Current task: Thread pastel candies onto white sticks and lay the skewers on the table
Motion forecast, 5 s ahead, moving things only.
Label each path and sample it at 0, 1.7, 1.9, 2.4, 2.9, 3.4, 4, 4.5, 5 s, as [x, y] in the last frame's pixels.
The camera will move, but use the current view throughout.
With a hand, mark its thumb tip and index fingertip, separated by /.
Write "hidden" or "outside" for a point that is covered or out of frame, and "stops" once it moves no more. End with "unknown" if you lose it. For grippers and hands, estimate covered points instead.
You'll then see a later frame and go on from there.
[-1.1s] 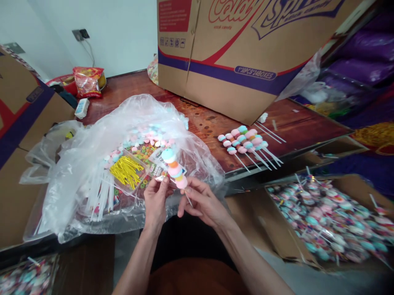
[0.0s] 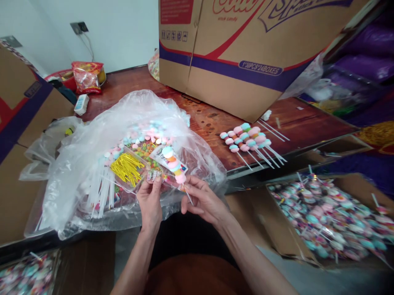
pastel candy skewer with orange and yellow rings: [175, 167] [200, 190] [202, 188] [200, 191] [195, 190] [192, 188] [194, 188] [193, 187] [190, 183]
clear printed candy wrapper: [165, 179] hidden [167, 172] [170, 175] [171, 177] [172, 175] [180, 177] [180, 177] [184, 175]
right hand: [183, 186]/[183, 187] [227, 206]/[218, 204] [228, 205]/[221, 205] [226, 206]/[220, 206] [217, 203]/[213, 208] [213, 201]/[214, 215] [214, 201]/[210, 206] [211, 200]/[209, 208] [205, 197]/[202, 203]

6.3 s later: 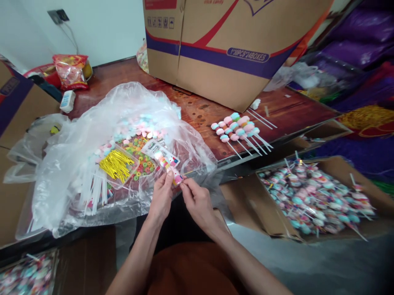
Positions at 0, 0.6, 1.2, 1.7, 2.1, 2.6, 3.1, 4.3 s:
pastel candy skewer with orange and yellow rings: [170, 170] [165, 165] [98, 176] [73, 186] [84, 175] [94, 171] [137, 158] [156, 159]
clear printed candy wrapper: [168, 167] [165, 164] [96, 174] [71, 184] [83, 172] [93, 168] [137, 154] [156, 156]
gold twist tie: hidden hidden hidden hidden [121, 162] [111, 167] [142, 177] [148, 174]
left hand: [174, 171]/[179, 175] [175, 176]/[181, 176] [105, 191]/[115, 186] [83, 199]/[89, 203] [89, 190]/[96, 191] [100, 185]/[98, 187] [138, 180]/[135, 178] [151, 172]/[152, 181]
right hand: [183, 185]/[180, 191] [176, 185]/[178, 197] [125, 189]/[130, 200] [118, 173]/[119, 171] [122, 165]/[116, 165] [118, 170]/[119, 175] [141, 178]/[141, 181] [160, 176]/[160, 181]

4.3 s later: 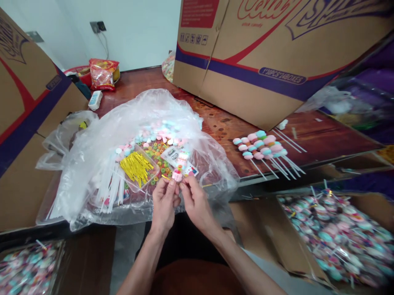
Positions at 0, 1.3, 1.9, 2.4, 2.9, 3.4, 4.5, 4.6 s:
pastel candy skewer with orange and yellow rings: [180, 166] [203, 166] [257, 189] hidden hidden hidden hidden hidden
clear printed candy wrapper: [181, 164] [204, 163] [256, 185] hidden hidden hidden hidden hidden
clear printed candy wrapper: hidden hidden hidden [181, 160] [196, 171] [203, 183] [192, 168] [188, 168]
left hand: [176, 180]/[173, 188] [199, 181]/[199, 181] [268, 215]/[263, 215] [184, 164]/[184, 165] [197, 177]/[190, 175] [197, 176]/[192, 178] [181, 161]/[180, 168] [175, 161]/[176, 169]
right hand: [183, 184]/[182, 190] [208, 187]/[202, 190] [270, 221]/[257, 231] [298, 204]/[293, 204] [202, 175]/[203, 180] [214, 180]/[219, 196] [255, 158]/[253, 160] [253, 170]/[250, 170]

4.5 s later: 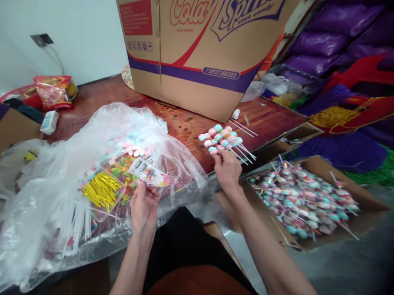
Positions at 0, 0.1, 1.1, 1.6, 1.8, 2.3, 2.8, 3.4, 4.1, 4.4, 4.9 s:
pink, white and blue candy skewer: [208, 144] [201, 155] [178, 206] [178, 208] [179, 208] [175, 213] [175, 207] [172, 205] [166, 202] [160, 192] [151, 188]
clear printed candy wrapper: [156, 179] [152, 180] [146, 191] [146, 190] [145, 191] [145, 194] [145, 192] [153, 194] [161, 199] [161, 194] [152, 190]
left hand: [142, 176]/[144, 183] [137, 177]/[141, 185] [129, 185]/[138, 184] [131, 185]/[138, 184] [130, 186]/[138, 185] [130, 189]/[137, 198] [129, 188]/[135, 191] [137, 186]/[142, 188] [142, 187]/[147, 190] [158, 189]/[162, 189] [153, 190]/[159, 190]
right hand: [214, 154]/[213, 156] [209, 168]/[208, 169] [200, 218]/[195, 219] [196, 218]/[193, 221] [198, 219]/[196, 222] [199, 223]/[191, 223] [194, 217]/[190, 221] [190, 214]/[186, 218] [183, 212]/[182, 218] [176, 205]/[182, 218] [173, 213]/[178, 225]

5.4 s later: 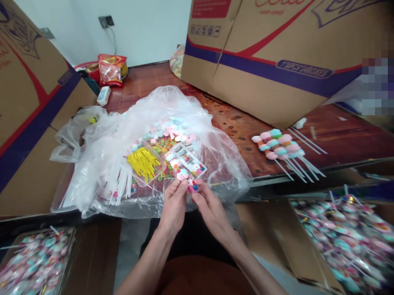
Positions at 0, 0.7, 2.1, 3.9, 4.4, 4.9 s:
pink, white and blue candy skewer: [179, 168] [116, 169] [191, 161] [300, 211] [315, 212] hidden
clear printed candy wrapper: [180, 170] [115, 167] [192, 159] [300, 211] [316, 209] hidden
gold twist tie: hidden hidden [176, 176] [297, 219] hidden hidden
left hand: [189, 179]/[192, 178] [118, 182]/[124, 188] [187, 179]/[182, 186] unknown
right hand: [192, 191]/[190, 197] [146, 168]/[145, 168] [191, 181]/[191, 187] [301, 221]/[289, 219] [328, 249]/[310, 244] unknown

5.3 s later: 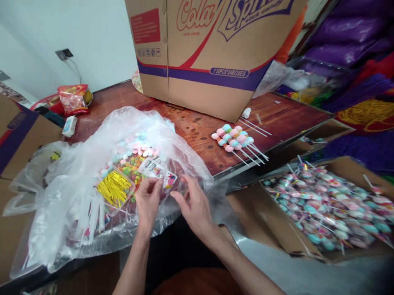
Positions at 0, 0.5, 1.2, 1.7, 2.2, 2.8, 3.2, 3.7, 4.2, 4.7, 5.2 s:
blue and pink candy skewer with green ring: [234, 132] [234, 132] [234, 132] [230, 137] [199, 184] [189, 185] [188, 187] [184, 190] [191, 190] stops
clear printed candy wrapper: [161, 180] [169, 185] [184, 180] [168, 175] [169, 177] [171, 179] [167, 181] [166, 181] [163, 176] [160, 173] [176, 169]
left hand: [162, 180]/[160, 183] [171, 187]/[169, 187] [175, 176]/[171, 182] [159, 177]/[160, 177] [158, 174]/[157, 178] [161, 176]/[164, 178] [162, 176]/[166, 178] [161, 177]/[163, 179] [162, 173]/[158, 173] [155, 164]/[153, 162] [180, 175]/[179, 168]
right hand: [176, 190]/[176, 180] [179, 186]/[181, 193] [224, 159]/[223, 171] [244, 154]/[239, 155] [224, 193]/[218, 195] [212, 197]/[207, 202] [211, 198]/[206, 203] [205, 203]/[201, 207] [210, 201]/[209, 207] [210, 201]/[208, 205] [209, 201]/[206, 205]

